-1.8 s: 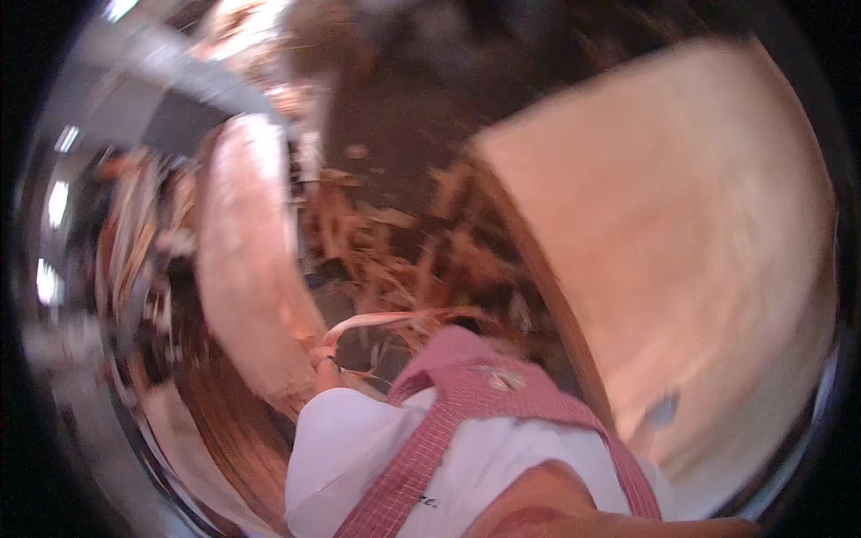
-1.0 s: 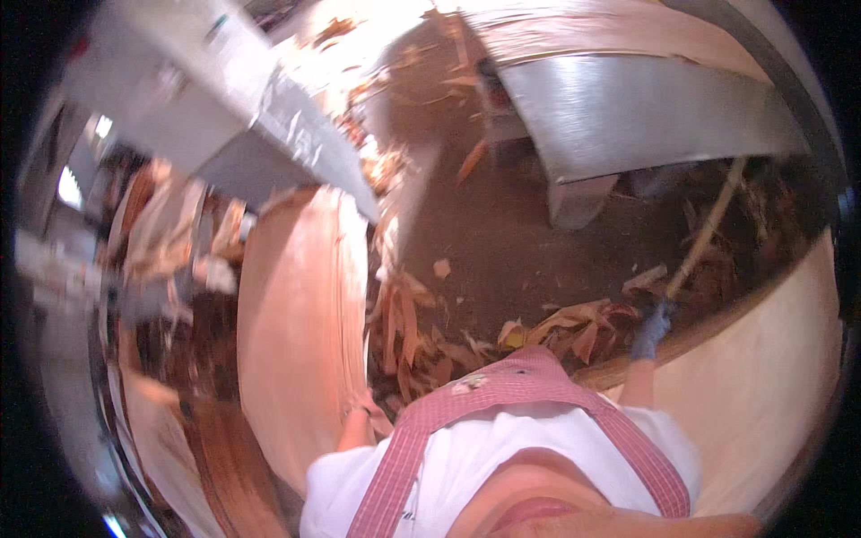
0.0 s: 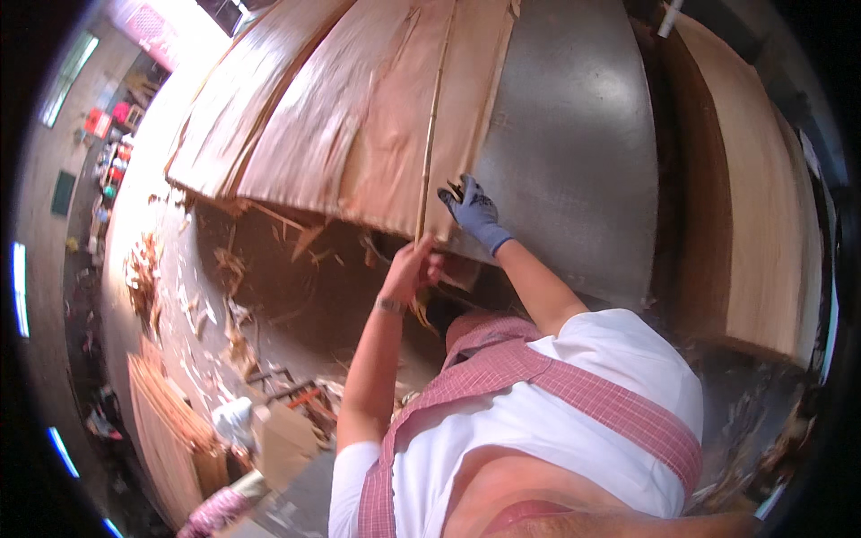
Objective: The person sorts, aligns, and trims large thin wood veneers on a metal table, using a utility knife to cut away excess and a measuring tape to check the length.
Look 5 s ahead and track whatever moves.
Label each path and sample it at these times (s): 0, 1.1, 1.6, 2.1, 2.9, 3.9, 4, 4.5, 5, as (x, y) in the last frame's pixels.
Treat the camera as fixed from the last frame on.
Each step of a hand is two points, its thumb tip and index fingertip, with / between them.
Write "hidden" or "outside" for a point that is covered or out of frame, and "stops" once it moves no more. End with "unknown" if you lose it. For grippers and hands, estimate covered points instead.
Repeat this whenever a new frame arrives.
black utility knife: (455, 190) (261, 128) (298, 185) hidden hidden hidden hidden hidden (600, 230)
large veneer sheet with a hole: (397, 114) (348, 85) (337, 91) (384, 93) (369, 150) (419, 118) (421, 109) (446, 77) (464, 70)
left hand: (431, 238)/(437, 247) (310, 223)/(315, 220) (281, 190)/(288, 195) (237, 221)/(279, 214) (224, 236)/(239, 230) (210, 170)/(207, 168) (231, 180)/(226, 180) (300, 158)/(304, 166) (309, 154)/(308, 159)
right hand: (442, 196)/(463, 183) (251, 135)/(265, 119) (287, 180)/(297, 188) (522, 190)/(528, 176) (535, 253)/(540, 250) (592, 295)/(593, 295) (589, 277)/(589, 278) (574, 224)/(574, 231) (595, 220)/(599, 228)

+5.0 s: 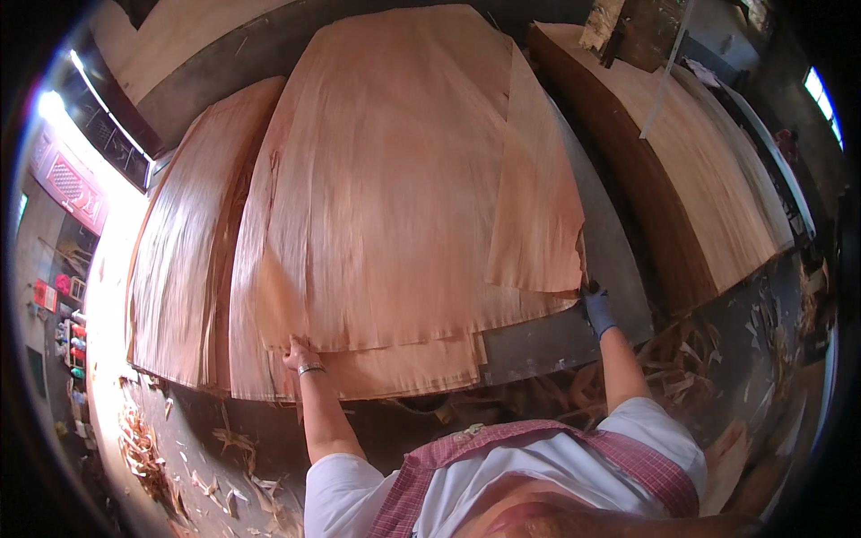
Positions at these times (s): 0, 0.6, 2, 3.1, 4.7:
long bamboo stick: hidden hidden (632, 253) (507, 192) (409, 204)
black utility knife: (589, 288) (625, 298) hidden (575, 307) (652, 291)
large veneer sheet with a hole: (410, 195) (444, 250) (473, 228) (471, 228) (522, 231)
left hand: (290, 333)/(291, 339) (336, 380)/(341, 387) (404, 368)/(408, 374) (482, 355)/(503, 374) (457, 352)/(464, 358)
right hand: (582, 283)/(586, 286) (623, 293)/(621, 292) (645, 405)/(650, 408) (571, 316)/(580, 310) (645, 281)/(642, 286)

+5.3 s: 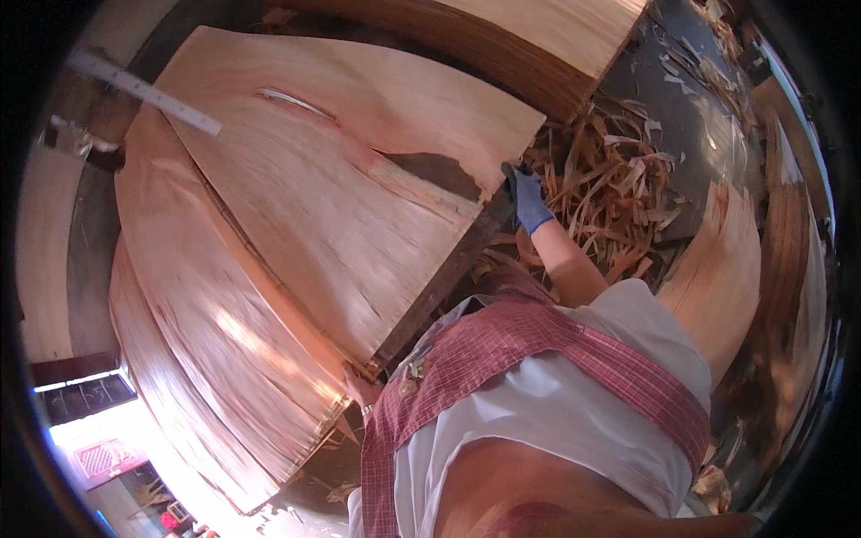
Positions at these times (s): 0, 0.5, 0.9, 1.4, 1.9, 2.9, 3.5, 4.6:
black utility knife: (518, 169) (493, 201) (538, 243) (642, 213) (742, 181) outside outside hidden
large veneer sheet with a hole: (316, 215) (294, 248) (255, 202) stops
left hand: (340, 363)/(350, 362) (327, 381)/(335, 380) (331, 390)/(345, 392) (548, 276)/(543, 274) (670, 288)/(649, 303) (622, 69)/(617, 79) (362, 55)/(362, 59) (243, 52)/(231, 62)
right hand: (504, 163)/(507, 171) (483, 210)/(502, 200) (528, 244)/(541, 239) (675, 175)/(671, 170) (763, 177)/(756, 178) outside (427, 1)/(425, 7) (331, 59)/(333, 60)

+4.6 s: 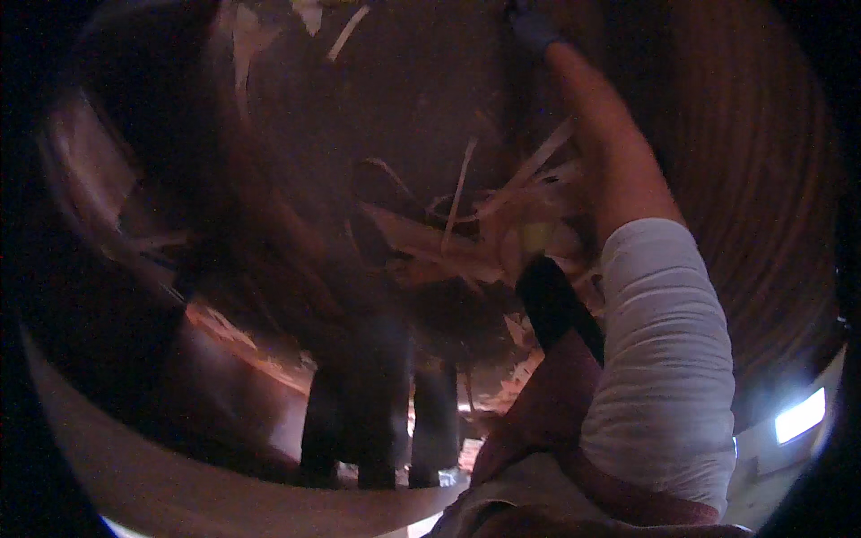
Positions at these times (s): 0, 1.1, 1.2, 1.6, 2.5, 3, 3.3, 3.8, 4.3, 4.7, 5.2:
black utility knife: hidden (490, 220) (497, 258) (498, 434) (467, 246) (452, 201) hidden hidden hidden hidden outside
long split veneer strip: hidden (449, 139) (465, 168) (500, 339) (433, 362) (422, 358) (438, 383) (483, 445) (305, 478) (322, 484) (324, 483)
wide veneer patch piece: (424, 245) (424, 245) (424, 245) (424, 245) (424, 245) (438, 215) (466, 300) (685, 466) outside outside (389, 531)
left hand: (212, 475)/(166, 449) outside outside (484, 371)/(452, 356) (432, 390)/(434, 379) (433, 389)/(425, 385) (444, 395)/(433, 391) (487, 486)/(484, 479) outside/(296, 533) (366, 507)/(364, 499) (422, 526)/(405, 514)
right hand: (503, 25)/(505, 17) (471, 238)/(475, 222) (487, 269)/(493, 251) (509, 428)/(503, 423) (456, 258)/(458, 242) (441, 212)/(446, 196) (515, 305)/(513, 291) (757, 481)/(771, 467) unknown

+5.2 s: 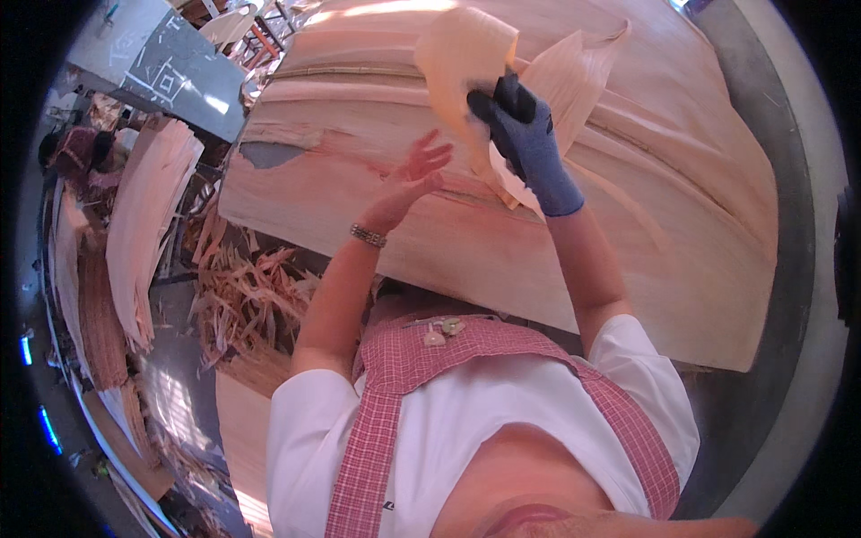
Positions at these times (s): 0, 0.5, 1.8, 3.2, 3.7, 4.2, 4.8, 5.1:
black utility knife: (509, 91) (369, 28) (369, 195) (316, 143) (315, 164) (315, 183) (289, 111) (279, 108)
wide veneer patch piece: (464, 81) (321, 61) (270, 153) (261, 142) (266, 133) (277, 139) (273, 140) (266, 140)
left hand: (450, 179)/(435, 131) (356, 83)/(361, 84) (296, 154)/(293, 135) (284, 144)/(284, 117) (268, 149)/(285, 123) (265, 153)/(283, 125) (274, 149)/(287, 127) (271, 145)/(284, 130)
right hand: (478, 102)/(484, 101) (367, 42)/(389, 27) (365, 204)/(351, 184) (318, 152)/(324, 153) (249, 165)/(247, 159) (328, 190)/(325, 183) (303, 122)/(306, 115) (293, 114)/(295, 107)

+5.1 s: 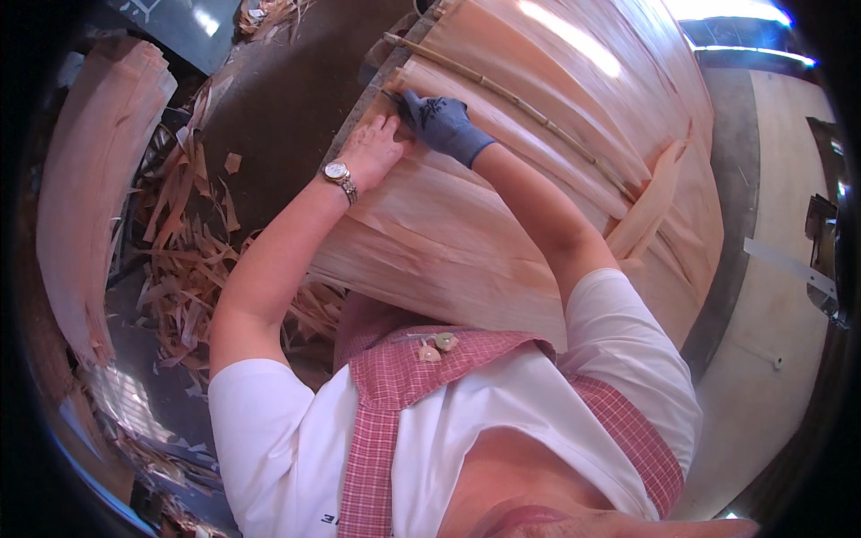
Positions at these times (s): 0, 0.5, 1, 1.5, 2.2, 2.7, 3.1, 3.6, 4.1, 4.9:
black utility knife: (400, 102) (474, 173) (511, 240) (549, 280) (502, 265) (480, 237) (492, 247) stops
wide veneer patch piece: (424, 188) (433, 199) (447, 209) (451, 207) (444, 202) (388, 164) stops
white perforated tape strip: (790, 265) (790, 265) hidden hidden hidden hidden (828, 246) (767, 410) (769, 324) (368, 111)
narrow veneer offcut: hidden hidden (497, 209) (519, 232) hidden hidden hidden hidden hidden hidden
left hand: (379, 163)/(404, 144) (377, 181)/(407, 140) (406, 170)/(402, 121) (404, 165)/(397, 123) (400, 167)/(406, 99) (537, 107)/(521, 45) (782, 194)/(759, 172) (530, 297)/(541, 270) (754, 286)/(731, 270) (311, 85)/(308, 88)
right hand: (411, 116)/(413, 104) (484, 186)/(486, 176) (521, 258)/(524, 246) (546, 294)/(555, 286) (531, 289)/(539, 271) (513, 251)/(532, 231) (611, 272)/(623, 264) unknown

